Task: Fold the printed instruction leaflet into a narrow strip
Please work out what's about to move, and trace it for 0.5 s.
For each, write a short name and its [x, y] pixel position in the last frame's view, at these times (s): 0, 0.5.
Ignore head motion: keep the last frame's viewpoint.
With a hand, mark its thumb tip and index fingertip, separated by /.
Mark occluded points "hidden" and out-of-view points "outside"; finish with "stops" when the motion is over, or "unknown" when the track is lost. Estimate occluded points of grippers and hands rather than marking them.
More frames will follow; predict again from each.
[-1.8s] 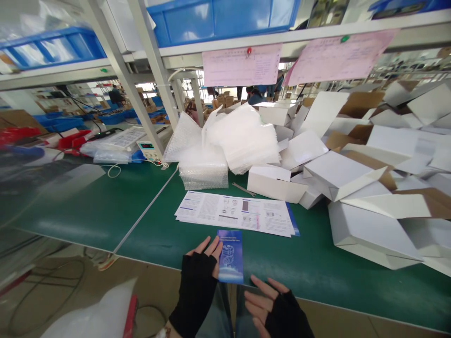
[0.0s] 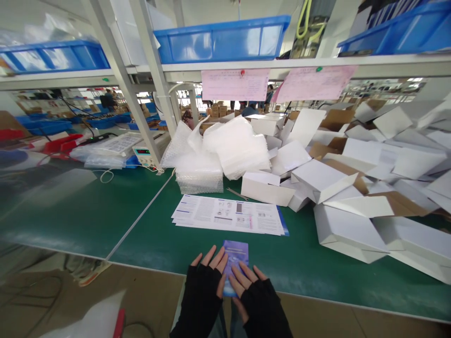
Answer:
left hand: [219, 270]/[229, 255] [219, 256]/[230, 246]
right hand: [243, 290]/[230, 277] [246, 291]/[234, 286]

